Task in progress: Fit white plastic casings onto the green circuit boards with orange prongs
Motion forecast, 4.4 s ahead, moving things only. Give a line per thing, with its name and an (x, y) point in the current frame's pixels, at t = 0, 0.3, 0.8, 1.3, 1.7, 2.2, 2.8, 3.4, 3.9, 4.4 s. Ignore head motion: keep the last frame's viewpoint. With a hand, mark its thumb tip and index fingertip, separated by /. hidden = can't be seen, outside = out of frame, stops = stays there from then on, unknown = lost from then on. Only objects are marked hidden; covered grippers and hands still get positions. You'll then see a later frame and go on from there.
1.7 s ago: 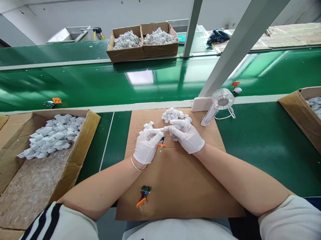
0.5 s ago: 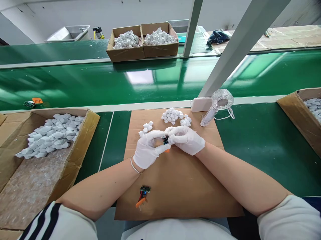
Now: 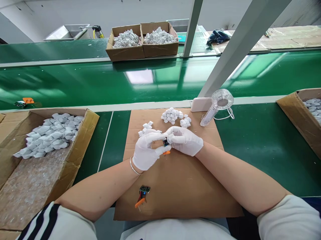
green circuit board with orange prongs: (166, 145) (167, 145) (167, 152) (167, 148) (166, 152) (165, 151) (165, 153) (171, 153) stops
white plastic casing: (170, 139) (170, 140) (170, 144) hidden hidden hidden (169, 148) (168, 147) (166, 152) hidden
left hand: (170, 147)/(166, 138) (170, 147)/(167, 138) (172, 152)/(169, 143) (171, 149)/(170, 142) (171, 151)/(169, 143) (172, 152)/(172, 143) (170, 152)/(170, 143) (172, 152)/(173, 142) (174, 153)/(170, 152) (176, 155)/(175, 156)
right hand: (169, 139)/(169, 137) (170, 141)/(175, 141) (171, 151)/(170, 141) (167, 148)/(169, 138) (170, 150)/(168, 138) (168, 151)/(166, 141) (171, 146)/(165, 141) (167, 150)/(163, 144) (166, 157)/(167, 155) (165, 162)/(162, 157)

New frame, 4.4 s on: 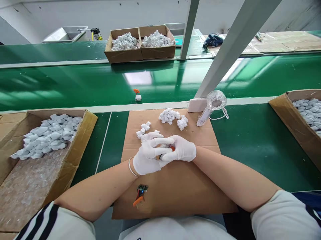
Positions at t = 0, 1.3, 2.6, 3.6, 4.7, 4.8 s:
left hand: (172, 154)/(172, 155) (171, 148)/(168, 141) (172, 152)/(169, 140) (169, 152)/(168, 149) (168, 151)/(167, 152) (169, 151)/(167, 153)
right hand: (162, 160)/(159, 156) (161, 147)/(155, 152) (159, 147)/(157, 152) (161, 161)/(168, 157) (160, 159)/(153, 153) (161, 159)/(155, 155)

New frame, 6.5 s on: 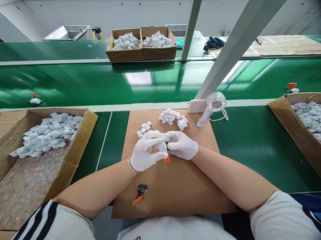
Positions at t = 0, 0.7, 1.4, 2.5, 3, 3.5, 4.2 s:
green circuit board with orange prongs: (166, 152) (167, 146) (167, 146) (160, 146) (160, 145) stops
left hand: (168, 155)/(167, 140) (166, 145)/(169, 135) (168, 148)/(168, 135) stops
right hand: (166, 148)/(165, 146) (166, 141)/(168, 140) (165, 140)/(164, 145) (161, 147)/(166, 149) (161, 146)/(166, 148) (161, 146)/(162, 148) (161, 144)/(159, 146)

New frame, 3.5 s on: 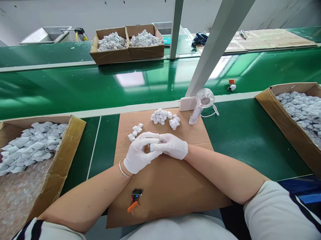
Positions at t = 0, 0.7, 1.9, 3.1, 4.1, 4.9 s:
left hand: (160, 150)/(160, 142) (161, 149)/(160, 142) (161, 150)/(162, 147) (162, 150)/(161, 144) (163, 154)/(163, 149) (160, 150)/(155, 142)
right hand: (151, 149)/(153, 151) (151, 148)/(150, 149) (154, 153)/(157, 150) (153, 152)/(151, 151) (154, 156)/(155, 154) (153, 150)/(155, 149)

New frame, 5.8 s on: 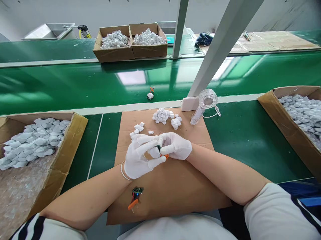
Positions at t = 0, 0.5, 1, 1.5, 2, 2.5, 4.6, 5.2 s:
green circuit board with orange prongs: (160, 151) (160, 151) (160, 148) (158, 150) (148, 158) (152, 174) (16, 113) (16, 113)
white plastic casing: (154, 153) (153, 152) (154, 148) (155, 150) (150, 159) (149, 175) outside outside
left hand: (164, 155)/(158, 144) (163, 151)/(159, 146) (163, 150)/(160, 143) (162, 153)/(160, 144) (164, 161)/(159, 154) (161, 154)/(160, 152) (146, 139)/(149, 132) (152, 143)/(156, 141)
right hand: (161, 153)/(161, 147) (161, 152)/(162, 146) (160, 147)/(159, 144) (160, 149)/(159, 153) (158, 158)/(161, 156) (156, 145)/(154, 147) (166, 126)/(163, 126) (154, 139)/(153, 137)

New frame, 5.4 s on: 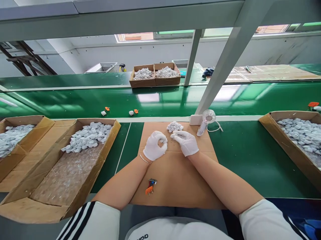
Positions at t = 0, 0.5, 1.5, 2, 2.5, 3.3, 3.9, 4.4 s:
green circuit board with orange prongs: (151, 186) (151, 186) (165, 150) (165, 148) (168, 145) (168, 145) (168, 145) (170, 148)
left hand: (163, 142)/(164, 140) (153, 146)/(151, 140) (164, 148)/(168, 145) (169, 151)/(170, 143) (168, 146)/(168, 137) (169, 149)/(169, 139) (170, 149)/(170, 140) (171, 151)/(169, 145)
right hand: (172, 136)/(173, 133) (174, 134)/(174, 132) (176, 143)/(175, 138) unknown

